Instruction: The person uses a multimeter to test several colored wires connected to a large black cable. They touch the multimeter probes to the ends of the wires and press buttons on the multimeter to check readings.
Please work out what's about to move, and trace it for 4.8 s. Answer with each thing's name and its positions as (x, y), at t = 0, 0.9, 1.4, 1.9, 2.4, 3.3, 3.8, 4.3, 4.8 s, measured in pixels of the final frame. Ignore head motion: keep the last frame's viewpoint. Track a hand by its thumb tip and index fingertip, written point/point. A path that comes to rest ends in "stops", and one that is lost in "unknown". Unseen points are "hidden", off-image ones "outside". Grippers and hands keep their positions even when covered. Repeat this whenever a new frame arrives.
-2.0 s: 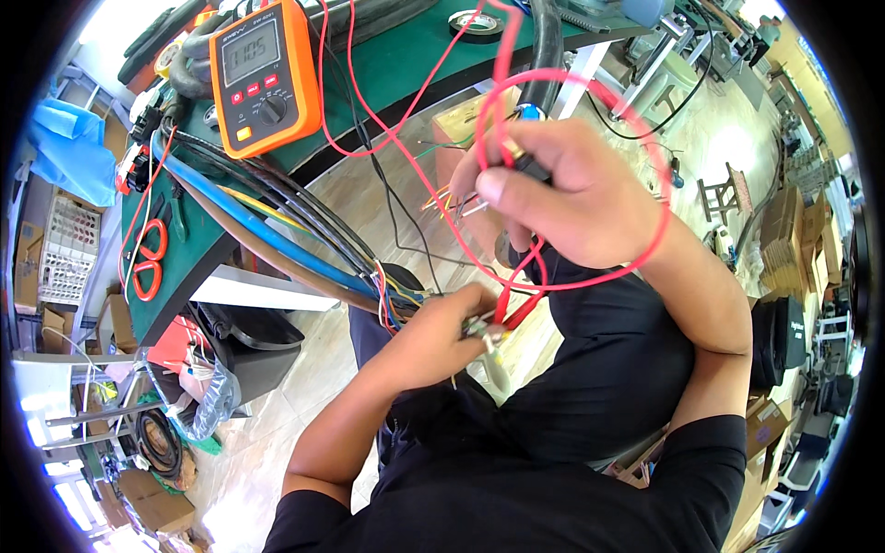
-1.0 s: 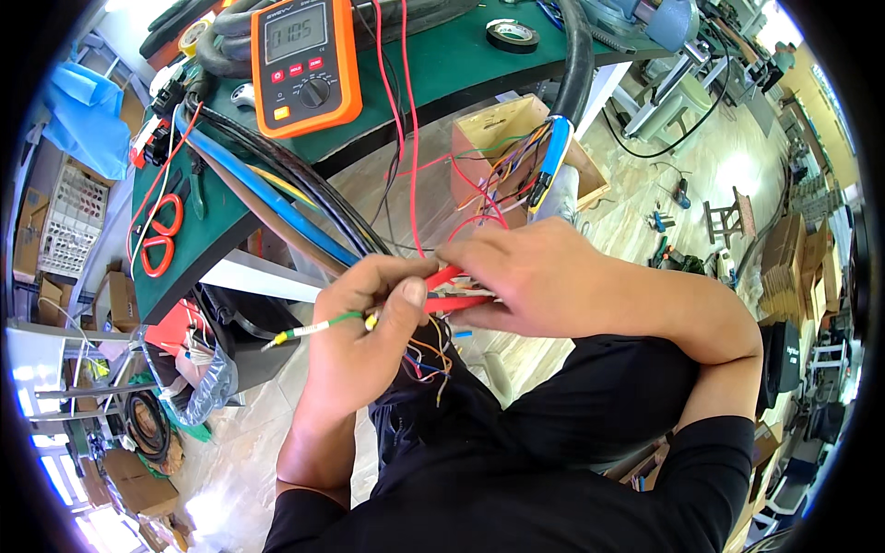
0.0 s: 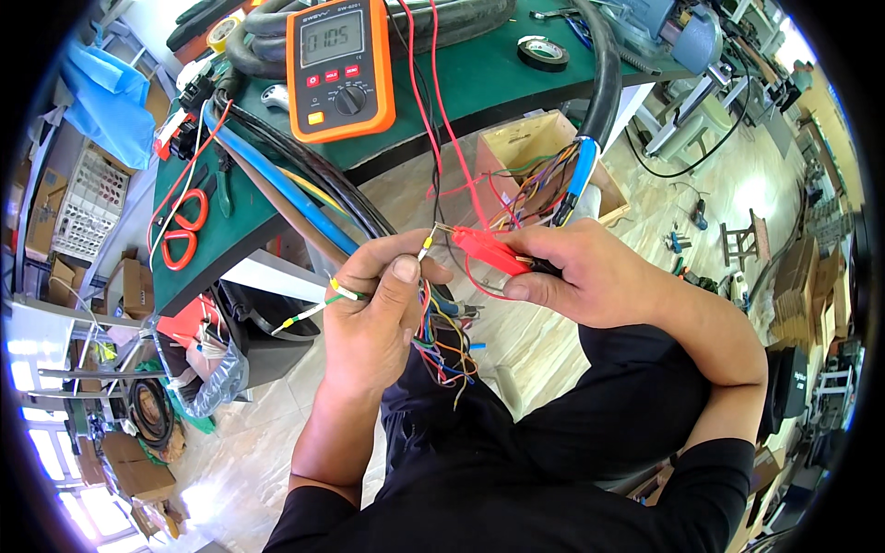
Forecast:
red alligator clip test lead: (487, 250) (490, 265) (476, 349) (495, 256) (501, 272) stops
black multimeter probe: (542, 265) (545, 278) (595, 187) (596, 187) (595, 189) (598, 187) (579, 198) (584, 189) (589, 179)
green wires with yellow ferrules: (332, 299) (345, 314) (434, 348) (476, 203) (490, 213) (493, 220) (472, 199) (488, 194) (474, 208)
left hand: (402, 261)/(423, 238) (406, 279)/(432, 243) (477, 316)/(486, 300) (484, 203)/(484, 206) (513, 216)/(511, 223) (516, 224)/(511, 229) (499, 198)/(501, 212) (518, 192)/(525, 213) (513, 180)/(515, 188)
right hand: (508, 297)/(507, 260) (510, 316)/(507, 270) (561, 184)/(556, 188) (560, 185)/(555, 190) (563, 186)/(555, 191) (568, 183)/(561, 191) (552, 202)/(544, 196) (539, 219)/(536, 204) (550, 185)/(554, 186)

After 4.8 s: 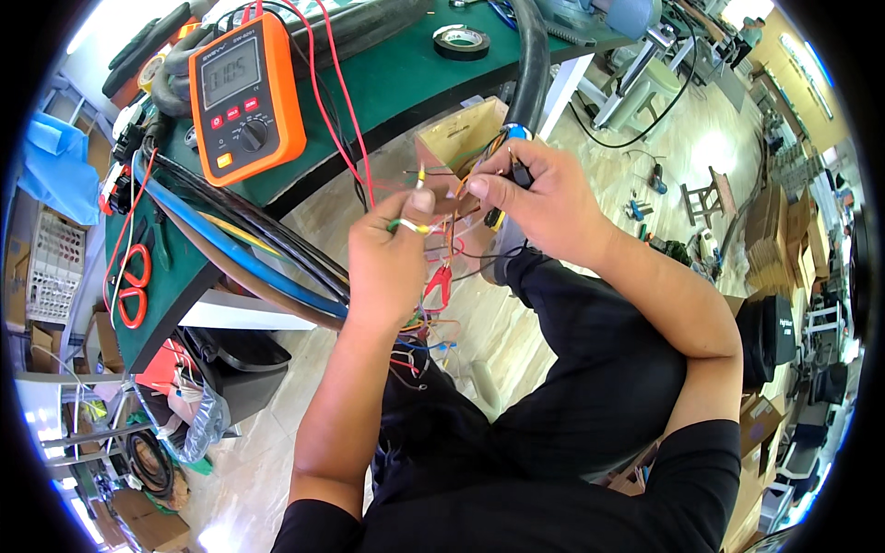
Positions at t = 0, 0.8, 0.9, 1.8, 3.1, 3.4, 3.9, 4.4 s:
black multimeter probe: (519, 171) (521, 165) (517, 168) (480, 196) (491, 182) stops
green wires with yellow ferrules: (398, 223) (435, 185) (429, 178) (430, 184) (424, 181) (425, 181) (422, 185) (408, 191)
purple wire with white sleeve: (437, 249) (456, 233) (450, 227) (450, 231) (439, 227) (440, 227) (439, 228) (431, 233)
left hand: (433, 188)/(441, 193) (467, 168)/(467, 176) (451, 163)/(456, 177) (453, 174)/(459, 177) (443, 166)/(447, 177) (448, 170)/(450, 179) (447, 171)/(450, 177) (431, 174)/(443, 178)
right hand: (474, 186)/(482, 185) (475, 174)/(486, 178) (478, 170)/(493, 177) (447, 212)/(482, 193) (473, 199)/(498, 191) stops

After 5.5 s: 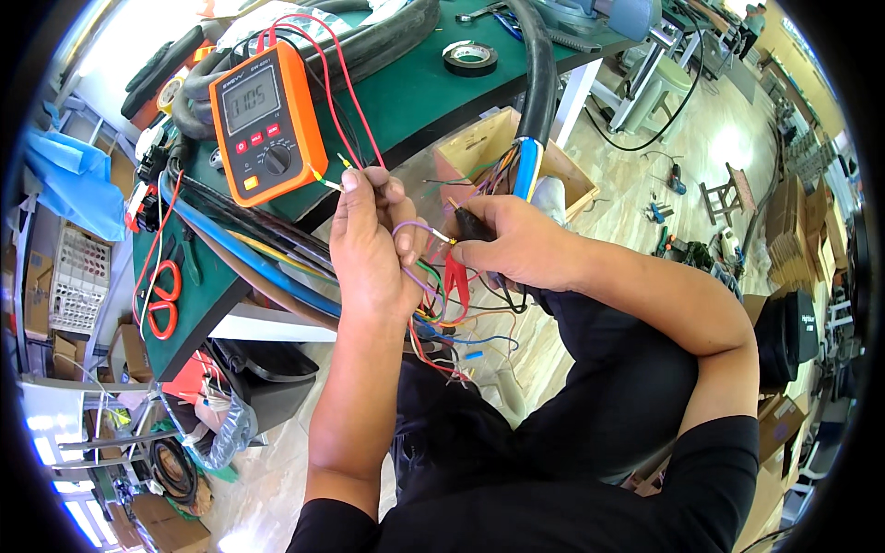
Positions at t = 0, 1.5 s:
black multimeter probe: (473, 227) (489, 214)
green wires with yellow ferrules: (336, 184) (273, 222)
purple wire with white sleeve: (412, 225) (412, 244)
left hand: (344, 174)/(380, 177) (276, 219)/(271, 215)
right hand: (454, 254)/(456, 251) (465, 233)/(464, 228)

